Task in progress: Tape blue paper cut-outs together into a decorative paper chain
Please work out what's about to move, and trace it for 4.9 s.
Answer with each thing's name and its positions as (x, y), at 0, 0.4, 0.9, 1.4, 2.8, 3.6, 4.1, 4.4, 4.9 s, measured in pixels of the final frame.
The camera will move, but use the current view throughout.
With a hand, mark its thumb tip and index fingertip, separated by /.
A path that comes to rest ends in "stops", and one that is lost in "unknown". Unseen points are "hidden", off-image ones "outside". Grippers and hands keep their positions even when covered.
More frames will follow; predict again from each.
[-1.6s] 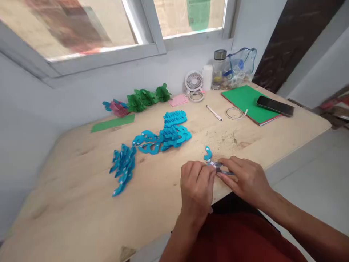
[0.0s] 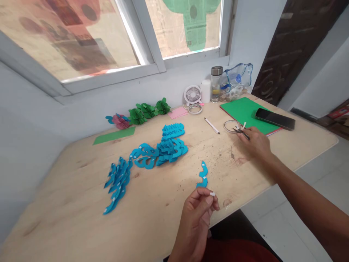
blue paper cut-out: (203, 175) (203, 175) (203, 175) (203, 175) (203, 175) (201, 176) (192, 181) (193, 179) (209, 182)
blue-handled thread snips: (243, 132) (238, 137) (244, 152) (248, 157) stops
thin roll of tape: (233, 127) (233, 134) (237, 148) stops
small piece of white tape: (212, 194) (206, 195) (206, 195) (204, 198) hidden (188, 179) (179, 184) (180, 183) (193, 183)
left hand: (213, 197)/(212, 198) (207, 198)/(206, 198) (206, 198)/(206, 198) (205, 203)/(205, 203) (198, 190)/(198, 173) (201, 195)/(189, 181) (189, 198)/(180, 186) (189, 197)/(181, 185) (204, 200)/(193, 186)
right hand: (239, 134)/(240, 134) (232, 139)/(232, 138) (241, 155)/(242, 148) (218, 191)/(211, 192) (218, 181)/(215, 178) (208, 188)/(203, 189) (207, 187)/(204, 187) (227, 206)/(224, 212) (232, 204)/(229, 206)

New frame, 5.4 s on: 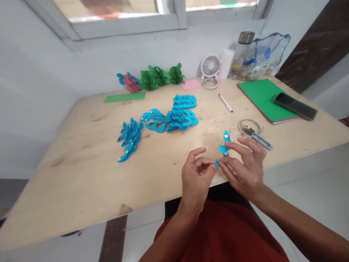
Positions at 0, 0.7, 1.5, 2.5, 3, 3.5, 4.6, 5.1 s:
blue paper cut-out: (224, 149) (218, 148) (213, 149) (213, 145) (221, 148) (217, 148) (209, 165) (216, 175)
small piece of white tape: (207, 148) hidden hidden hidden hidden hidden hidden (214, 150)
left hand: (217, 165)/(207, 151) (213, 164)/(204, 150) (209, 167)/(202, 150) (209, 161)/(197, 148) (217, 163)/(205, 149) (216, 167)/(206, 147) (210, 161)/(195, 143) (220, 171)/(213, 152)
right hand: (222, 161)/(223, 164) (219, 161)/(217, 165) (216, 162)/(213, 165) (226, 160)/(227, 144) (223, 161)/(222, 150) (220, 159)/(219, 152) (221, 159)/(216, 155) (227, 168)/(219, 161)

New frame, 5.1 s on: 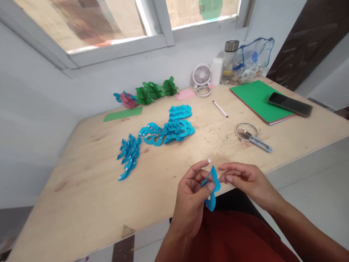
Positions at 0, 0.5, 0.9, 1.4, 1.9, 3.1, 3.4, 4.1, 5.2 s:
blue paper cut-out: (213, 188) (218, 193) (208, 192) (213, 199) (219, 195) (218, 195) (216, 193) (223, 197) (222, 188)
small piece of white tape: (209, 161) (215, 166) (205, 166) (212, 172) (218, 170) (217, 169) (215, 168) (222, 173) (224, 166)
left hand: (217, 183)/(209, 164) (220, 189)/(215, 170) (209, 188)/(204, 169) (215, 195)/(211, 175) (222, 191)/(218, 173) (219, 191)/(216, 173) (218, 189)/(215, 171) (224, 194)/(222, 175) (225, 183)/(216, 162)
right hand: (225, 178)/(217, 171) (240, 180)/(236, 177) (245, 198)/(242, 200) (242, 158)/(231, 170) (226, 166)/(223, 165) (237, 186)/(236, 189) (244, 189)/(244, 196) (241, 184)/(235, 184) (225, 165)/(228, 169)

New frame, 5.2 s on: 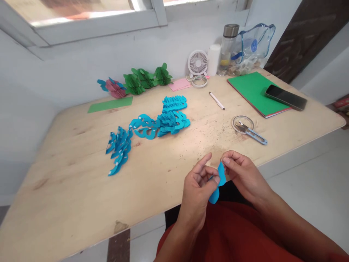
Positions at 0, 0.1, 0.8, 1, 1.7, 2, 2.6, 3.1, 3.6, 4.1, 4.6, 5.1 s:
blue paper cut-out: (219, 181) (215, 179) (213, 174) (212, 175) (210, 176) (209, 175) (204, 175) (202, 176) (215, 178) (221, 165) (216, 168) (214, 167)
small piece of white tape: (221, 159) (223, 157) (214, 159) (214, 158) (207, 159) (205, 159) (202, 160) (198, 160) hidden hidden hidden hidden
left hand: (222, 176)/(213, 156) (218, 174)/(213, 159) (213, 167)/(211, 161) (212, 164)/(211, 165) (209, 162)/(208, 163) (207, 162)/(207, 163) (202, 163)/(203, 165) (198, 163)/(199, 167) (210, 164)/(213, 167) (227, 172)/(215, 155) (220, 169)/(217, 167) (219, 168)/(216, 168)
right hand: (222, 158)/(225, 162) (224, 157)/(225, 160) (215, 163)/(217, 157) (215, 163)/(216, 159) (212, 166)/(209, 161) (211, 167)/(206, 162) (211, 176)/(200, 162) (216, 168)/(208, 159) (213, 159)/(212, 164) (220, 154)/(220, 159) (240, 136)/(235, 138) (243, 122)/(240, 124)

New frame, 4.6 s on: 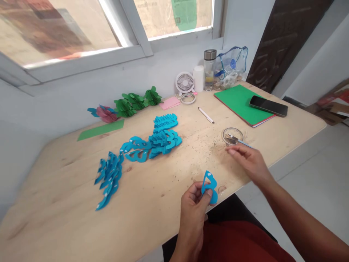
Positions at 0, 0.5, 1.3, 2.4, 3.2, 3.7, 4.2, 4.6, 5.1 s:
blue paper cut-out: (209, 187) (208, 186) (197, 179) (190, 175) (194, 175) (194, 175) (196, 177) (196, 179) (195, 180)
left hand: (213, 189)/(211, 186) (212, 187)/(210, 187) (204, 185)/(200, 183) (195, 192)/(190, 184) (197, 191)/(192, 184) (198, 191)/(195, 185) (199, 191)/(196, 190) stops
right hand: (229, 151)/(226, 152) (232, 133)/(231, 135) (230, 144)/(231, 147) (201, 189)/(201, 195) (202, 186)/(203, 193) (203, 190)/(203, 195) stops

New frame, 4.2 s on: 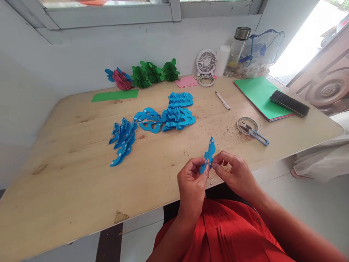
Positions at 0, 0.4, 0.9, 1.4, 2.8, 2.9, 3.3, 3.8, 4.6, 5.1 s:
blue paper cut-out: (209, 154) (209, 155) (208, 156) (208, 156) (210, 156) (208, 155) (210, 161) (131, 149) (117, 151) (117, 151)
left hand: (211, 166)/(209, 164) (211, 167)/(208, 164) (212, 166)/(207, 164) (210, 165)/(205, 164) (207, 165)/(204, 162) (205, 166)/(202, 163) (205, 170)/(203, 167) (125, 162)/(125, 157) (110, 162)/(110, 159) (174, 129)/(176, 127)
right hand: (214, 164)/(213, 169) (214, 165)/(213, 169) (214, 165)/(213, 170) (213, 164)/(213, 169) (211, 161)/(214, 167) (215, 157)/(214, 166) (210, 154)/(211, 161) (206, 156)/(201, 153) (243, 115)/(241, 117) (224, 124)/(221, 127)

